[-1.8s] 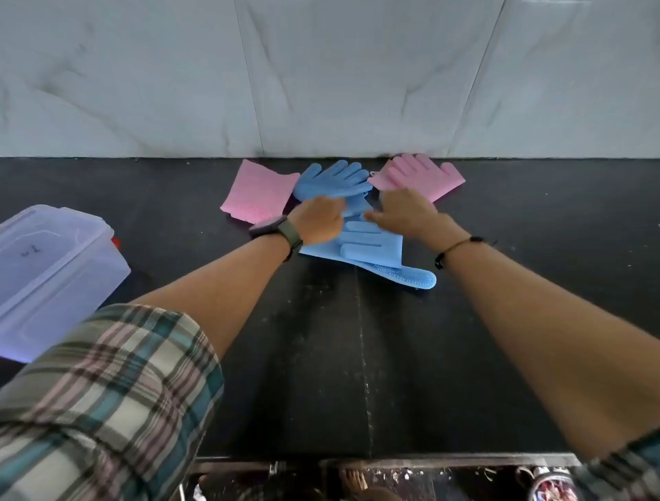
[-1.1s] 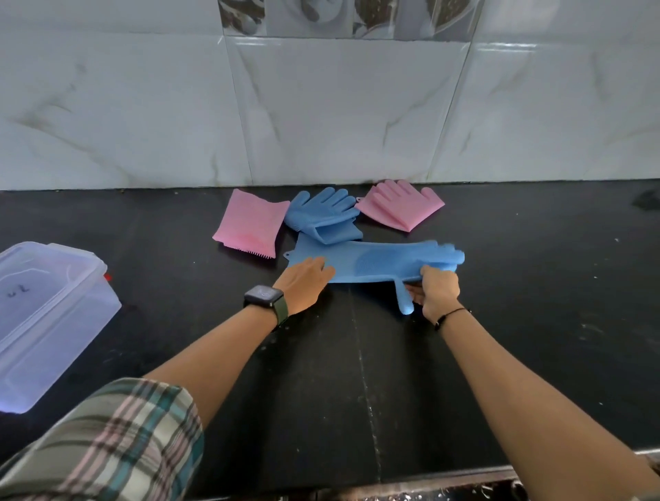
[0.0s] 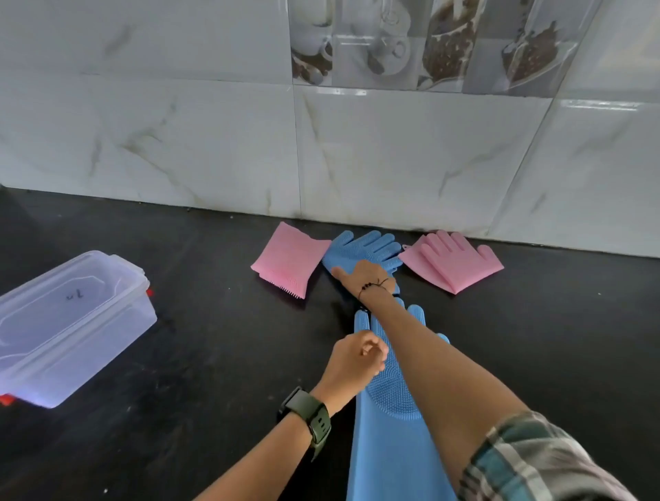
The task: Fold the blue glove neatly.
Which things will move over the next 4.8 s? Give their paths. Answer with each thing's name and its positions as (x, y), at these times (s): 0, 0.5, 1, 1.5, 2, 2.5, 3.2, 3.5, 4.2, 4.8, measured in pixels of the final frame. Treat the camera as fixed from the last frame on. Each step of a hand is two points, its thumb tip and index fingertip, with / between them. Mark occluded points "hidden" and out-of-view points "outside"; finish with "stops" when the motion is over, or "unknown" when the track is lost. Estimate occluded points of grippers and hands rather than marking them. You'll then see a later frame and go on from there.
blue silicone glove: (392, 424) (392, 424) (392, 424) (392, 424) (392, 424) (392, 424) (392, 424) (406, 458) (401, 401) (399, 388)
blue silicone glove: (363, 256) (364, 266) (425, 385) (402, 384) (397, 402) (392, 422) (399, 424) (404, 437) (400, 388) (399, 379)
left hand: (376, 348)/(390, 356) (383, 247)/(388, 255) (409, 330)/(406, 336) (393, 323)/(398, 326) (400, 328)/(399, 323) (391, 338)/(386, 319) (366, 367)/(366, 324) (333, 454)/(369, 459) (348, 388)/(350, 389) (343, 397)/(372, 381)
right hand: (338, 268)/(355, 284) (386, 278)/(365, 273) (385, 415)/(395, 391) (352, 444)/(373, 387) (435, 438)/(443, 418) (425, 457)/(429, 423) (451, 470)/(448, 431) outside/(439, 466) (452, 397)/(442, 388) (483, 452)/(440, 408)

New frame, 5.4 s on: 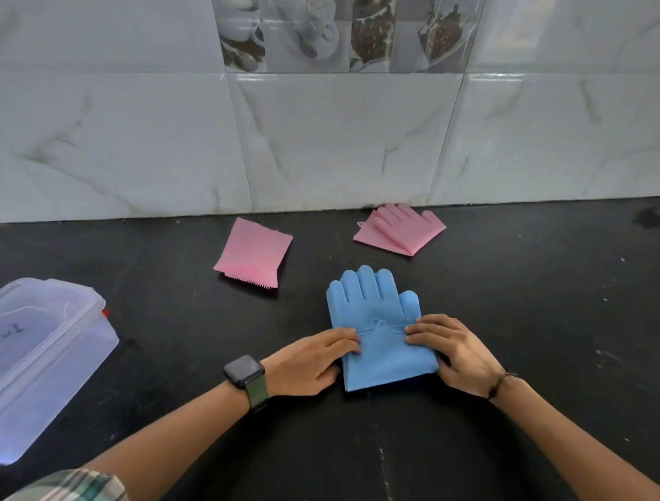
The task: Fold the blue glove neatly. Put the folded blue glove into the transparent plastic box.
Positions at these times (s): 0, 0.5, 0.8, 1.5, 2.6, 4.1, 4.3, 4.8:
blue silicone glove: (379, 333) (374, 286) (369, 281) (488, 302) hidden (500, 333) stops
blue silicone glove: (379, 331) (375, 291) (367, 284) (478, 303) hidden (500, 333) stops
transparent plastic box with red latches: (49, 374) (49, 374) (49, 374) (49, 374) (16, 377) (320, 305) stops
transparent plastic lid: (36, 329) (36, 329) (36, 329) hidden outside (312, 270) (317, 262) (339, 396)
left hand: (338, 360)/(360, 343) (349, 295)/(343, 298) (339, 273)/(322, 282) (427, 284)/(423, 298) outside (251, 281)/(242, 276) (240, 290)/(240, 285) (236, 379)/(258, 370)
right hand: (430, 355)/(409, 341) (419, 293)/(405, 296) (388, 272)/(404, 275) (476, 278)/(483, 299) (69, 295)/(83, 295) (369, 264)/(374, 266) (381, 279)/(387, 284) (402, 345)/(391, 343)

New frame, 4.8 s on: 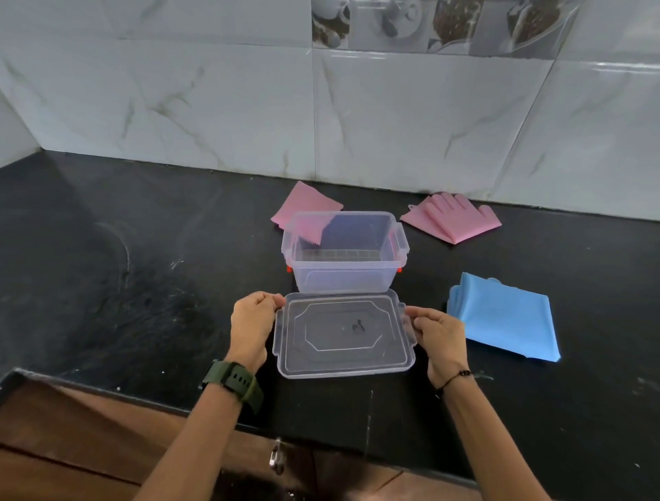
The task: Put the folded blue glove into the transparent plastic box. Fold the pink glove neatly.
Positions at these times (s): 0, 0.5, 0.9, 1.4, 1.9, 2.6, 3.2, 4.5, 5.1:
blue silicone glove: (505, 317) (505, 316) (507, 315) (394, 200) (341, 256) (306, 245) stops
blue silicone glove: (505, 317) (505, 316) (507, 315) (394, 200) (341, 256) (306, 245) stops
pink silicone glove: (452, 218) (452, 218) (452, 218) (452, 218) (452, 218) (452, 218) (457, 209) (473, 260) (471, 263)
pink silicone glove: (306, 211) (306, 211) (306, 211) (306, 211) (306, 211) (306, 211) (306, 211) (306, 211) (322, 212)
transparent plastic box with red latches: (344, 252) (344, 252) (344, 252) (344, 252) (344, 252) (281, 259) (262, 268) stops
left hand: (268, 304)/(285, 300) (472, 286)/(466, 296) (489, 308)/(464, 301) (370, 199)/(367, 198) (322, 246)/(318, 237) (270, 223)/(267, 225) (435, 222)/(433, 229) (439, 249)/(436, 237) (313, 186)/(307, 188)
right hand: (417, 316)/(405, 309) (544, 302)/(544, 316) (520, 313)/(535, 323) (415, 203)/(403, 192) (356, 258)/(358, 250) (328, 209)/(330, 214) (445, 219)/(456, 226) (480, 239)/(475, 243) (339, 207)/(348, 209)

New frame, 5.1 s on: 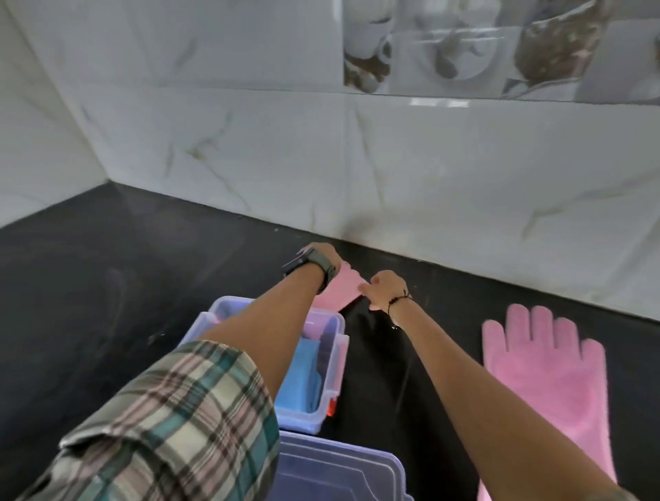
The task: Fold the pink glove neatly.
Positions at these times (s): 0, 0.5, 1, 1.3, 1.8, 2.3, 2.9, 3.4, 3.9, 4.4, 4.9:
pink silicone glove: (552, 398) (552, 398) (552, 398) (552, 398) (552, 398) (552, 398) (552, 398) (552, 398) (552, 398) (552, 398) (558, 459)
pink silicone glove: (340, 288) (362, 276) (576, 245) (631, 221) (539, 428) (535, 429) (523, 426) (525, 437) (536, 443) (532, 438) (545, 437)
left hand: (328, 260)/(324, 257) (343, 248)/(343, 259) (553, 195)/(560, 202) (584, 180)/(603, 165) (491, 434)/(503, 427) (487, 370)/(501, 369) (484, 358)/(499, 351) (507, 342)/(506, 350) (515, 326)/(523, 305) (527, 319)/(520, 291) (468, 456)/(467, 431)
right hand: (361, 287)/(370, 296) (402, 272)/(395, 269) outside outside outside (608, 399)/(620, 432) (588, 407)/(592, 400) (593, 421)/(595, 402) (612, 429)/(599, 395) (602, 428)/(616, 418) outside/(634, 496)

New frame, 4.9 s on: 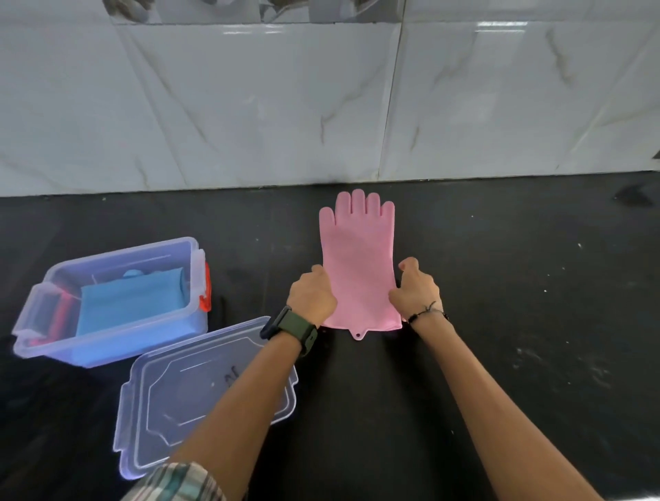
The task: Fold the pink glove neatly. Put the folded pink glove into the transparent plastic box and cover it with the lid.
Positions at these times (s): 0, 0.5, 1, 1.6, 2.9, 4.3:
pink silicone glove: (359, 267) (360, 268) (358, 235) (358, 235) (366, 237) (182, 222)
pink silicone glove: (359, 264) (360, 266) (358, 233) (358, 234) (366, 237) (180, 223)
left hand: (316, 293)/(314, 282) (337, 278)/(335, 292) (321, 245)/(323, 254) (319, 259)/(340, 244) (340, 229)/(328, 233) (148, 215)/(151, 216)
right hand: (402, 290)/(401, 271) (407, 327)/(393, 318) (391, 238)/(393, 223) (413, 273)/(381, 254) (393, 227)/(400, 240) (212, 215)/(212, 213)

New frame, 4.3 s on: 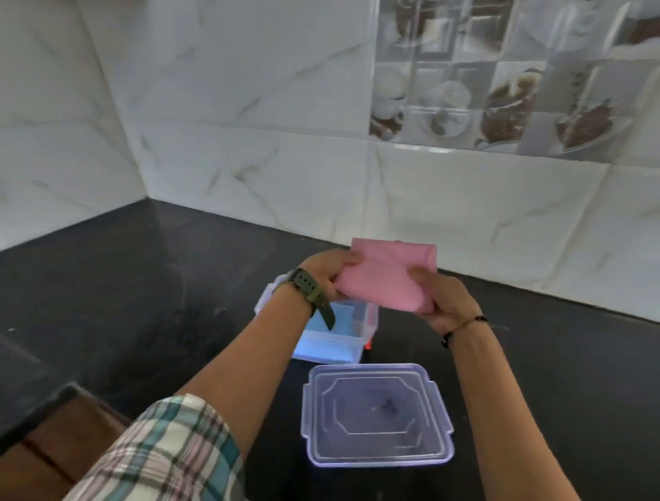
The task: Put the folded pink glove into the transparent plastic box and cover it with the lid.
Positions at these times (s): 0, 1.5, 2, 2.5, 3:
pink silicone glove: (390, 275) (305, 310) stops
pink silicone glove: (390, 275) (305, 310) stops
transparent plastic lid: (376, 414) (383, 421) (367, 351) (326, 300) (328, 310)
left hand: (367, 263)/(366, 264) (300, 436)/(325, 422) (280, 321)/(295, 337) (266, 282)/(261, 280) (271, 294)/(270, 294)
right hand: (406, 276)/(401, 274) (440, 391)/(431, 385) (445, 340)/(414, 374) (363, 283)/(370, 297) (376, 302)/(378, 313)

